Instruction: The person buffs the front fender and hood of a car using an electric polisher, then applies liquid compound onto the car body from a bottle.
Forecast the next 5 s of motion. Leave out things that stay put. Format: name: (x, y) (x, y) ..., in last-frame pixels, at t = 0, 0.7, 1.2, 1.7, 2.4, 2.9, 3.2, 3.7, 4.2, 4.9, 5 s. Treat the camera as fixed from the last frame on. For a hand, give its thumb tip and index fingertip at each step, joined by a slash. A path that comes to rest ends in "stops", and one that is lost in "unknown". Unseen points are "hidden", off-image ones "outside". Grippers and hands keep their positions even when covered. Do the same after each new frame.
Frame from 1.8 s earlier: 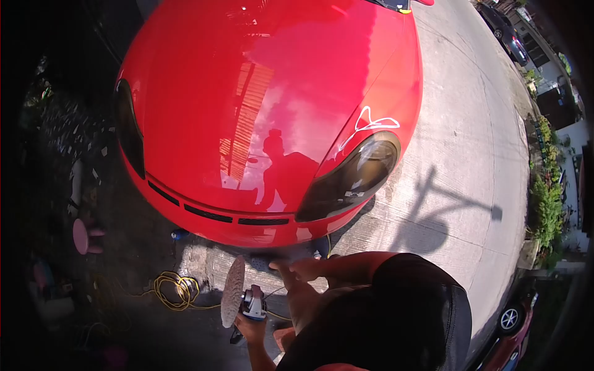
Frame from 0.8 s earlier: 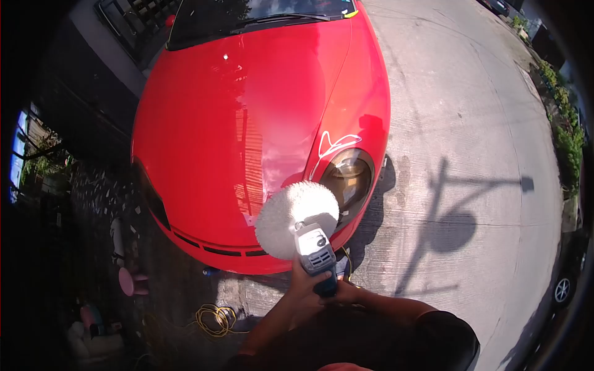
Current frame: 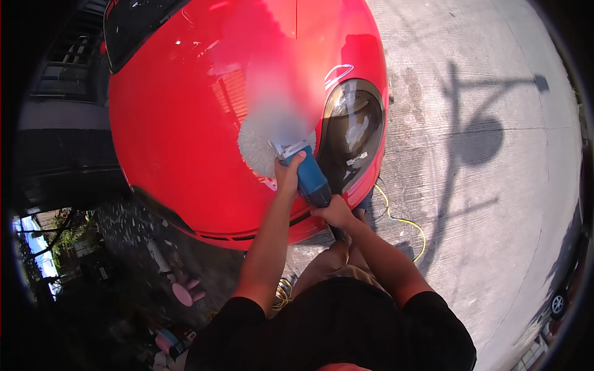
blue electric polisher with white pad: (294, 155) (297, 149) (289, 138) (284, 133) (291, 101) (308, 96) (374, 78) (365, 63) (324, 76) (403, 84) (397, 75)
left hand: (302, 149)/(293, 146) (309, 156)/(296, 149) (305, 142)/(289, 139) (291, 136)/(290, 132) (298, 101)/(295, 102) (318, 98)/(314, 99) (392, 82)/(384, 78) (377, 65)/(366, 64) (340, 76)/(320, 78) (420, 98)/(397, 85) (413, 91)/(391, 79)
right hand: (312, 212)/(318, 211) (310, 208)/(318, 202) (306, 200)/(310, 196) (310, 189)/(318, 183) (305, 168)/(313, 166) (324, 168)/(333, 167) (363, 147)/(364, 152) (357, 136)/(359, 143) (339, 151)/(342, 154) (384, 144)/(385, 148) (377, 141)/(379, 145)

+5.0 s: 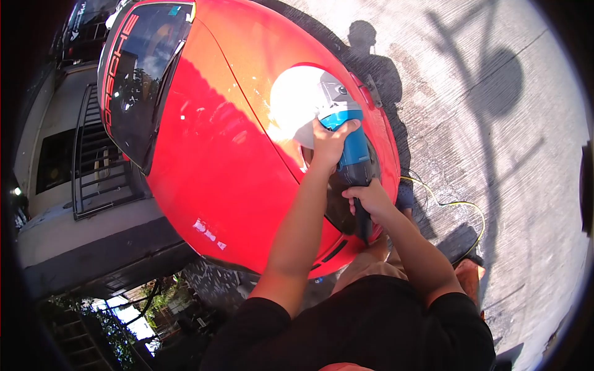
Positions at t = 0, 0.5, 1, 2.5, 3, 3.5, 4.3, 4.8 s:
blue electric polisher with white pad: (336, 111) (303, 133) (274, 174) (334, 149) (294, 183) (342, 146) (330, 150) (295, 175)
left hand: (357, 123)/(336, 114) (315, 142)/(303, 131) (282, 176)/(280, 169) (348, 157)/(338, 150) (297, 186)/(311, 177) (357, 151)/(347, 147) (346, 153)/(334, 150) (300, 175)/(303, 169)
right hand: (344, 191)/(348, 194) (329, 205)/(334, 206) (321, 224)/(331, 220) (354, 221)/(362, 220) (339, 233)/(354, 224) (369, 220)/(376, 218) (361, 222)/(370, 221) (337, 231)/(356, 223)

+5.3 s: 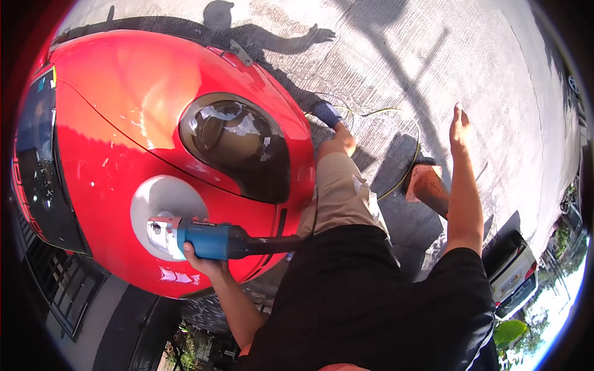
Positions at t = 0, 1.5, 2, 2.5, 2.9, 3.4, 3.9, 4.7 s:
blue electric polisher with white pad: (186, 236) (196, 211) (162, 151) (161, 164) (194, 197) (171, 192) (182, 193) (133, 190)
left hand: (183, 245)/(190, 221) (204, 211)/(200, 205) (166, 144)/(169, 142) (164, 158)/(168, 156) (195, 197)/(199, 191) (173, 189)/(174, 184) (188, 189)/(185, 189) (128, 187)/(139, 177)
right hand: (456, 102)/(456, 108) (263, 245)/(271, 232) (227, 192)/(245, 186) (229, 192)/(250, 183) (262, 216)/(272, 202) (232, 215)/(239, 207) (245, 217)/(249, 208) (180, 209)/(191, 200)

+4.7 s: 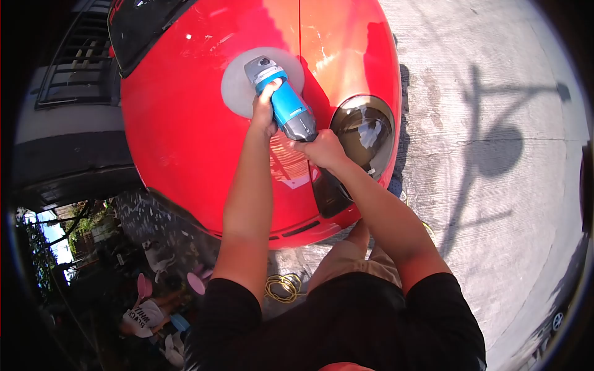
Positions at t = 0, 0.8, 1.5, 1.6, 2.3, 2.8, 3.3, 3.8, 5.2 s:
blue electric polisher with white pad: (272, 85) (291, 159) (297, 197) (297, 204) (302, 200) (310, 195) (303, 188) (307, 176) (354, 127)
left hand: (275, 80)/(280, 83) (304, 168)/(293, 158) (311, 207)/(298, 197) (311, 214)/(298, 204) (322, 208)/(303, 200) (326, 207)/(307, 196) (326, 201)/(305, 190) (326, 190)/(309, 175) (364, 130)/(367, 121)
right hand: (291, 146)/(303, 150) (311, 219)/(317, 213) (319, 247)/(325, 239) (321, 253)/(327, 244) (325, 248)/(326, 242) (321, 245)/(323, 239) (320, 239)/(322, 232) (325, 230)/(330, 221) (404, 194)/(419, 198)

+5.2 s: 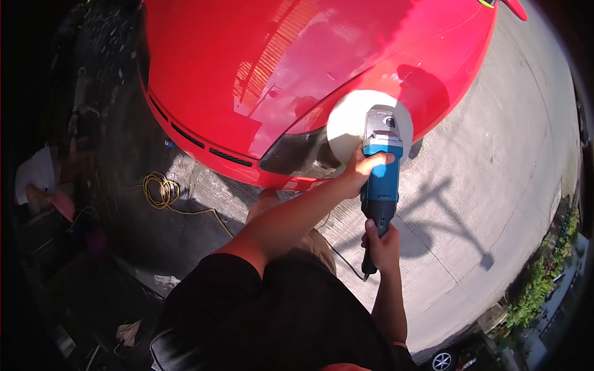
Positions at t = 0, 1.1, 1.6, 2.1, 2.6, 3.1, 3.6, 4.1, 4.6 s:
blue electric polisher with white pad: (381, 147) (371, 167) (362, 158) (380, 143) (316, 153) (386, 112) (344, 128) (342, 119) (371, 98)
left hand: (390, 159)/(390, 152) (379, 178)/(378, 171) (367, 169)/(373, 168) (387, 153)/(391, 155) (314, 156)/(334, 157) (391, 111)/(406, 118) (342, 127)/(363, 130) (342, 114)/(363, 119) (378, 91)/(394, 96)
right hand: (366, 220)/(368, 230) (362, 244)/(369, 246) (353, 239)/(366, 241) (376, 227)/(382, 229) (341, 222)/(354, 216) (411, 189)/(417, 205) (376, 205)/(392, 207) (379, 190)/(395, 200) (410, 167)/(419, 181)

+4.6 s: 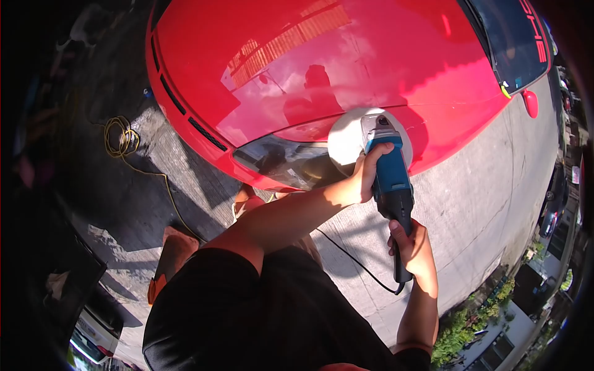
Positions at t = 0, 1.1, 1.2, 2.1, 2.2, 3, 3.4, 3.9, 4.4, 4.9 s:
blue electric polisher with white pad: (381, 147) (284, 155) (285, 147) (346, 119) (331, 124) (261, 145) (334, 149) (320, 154) (328, 155) (359, 209)
left hand: (390, 144)/(398, 152) (293, 172)/(283, 157) (298, 170)/(285, 149) (348, 151)/(348, 120) (333, 157)/(334, 125) (272, 177)/(270, 147) (337, 179)/(334, 153) (328, 179)/(319, 156) (334, 178)/(327, 158) (361, 232)/(357, 210)
right hand: (391, 220)/(391, 231) (276, 228)/(284, 217) (265, 217)/(272, 210) (277, 155)/(278, 155) (266, 162)/(268, 160) (224, 192)/(230, 185) (279, 203)/(283, 198) (276, 219)/(282, 211) (290, 224)/(294, 215) (321, 259)/(322, 252)

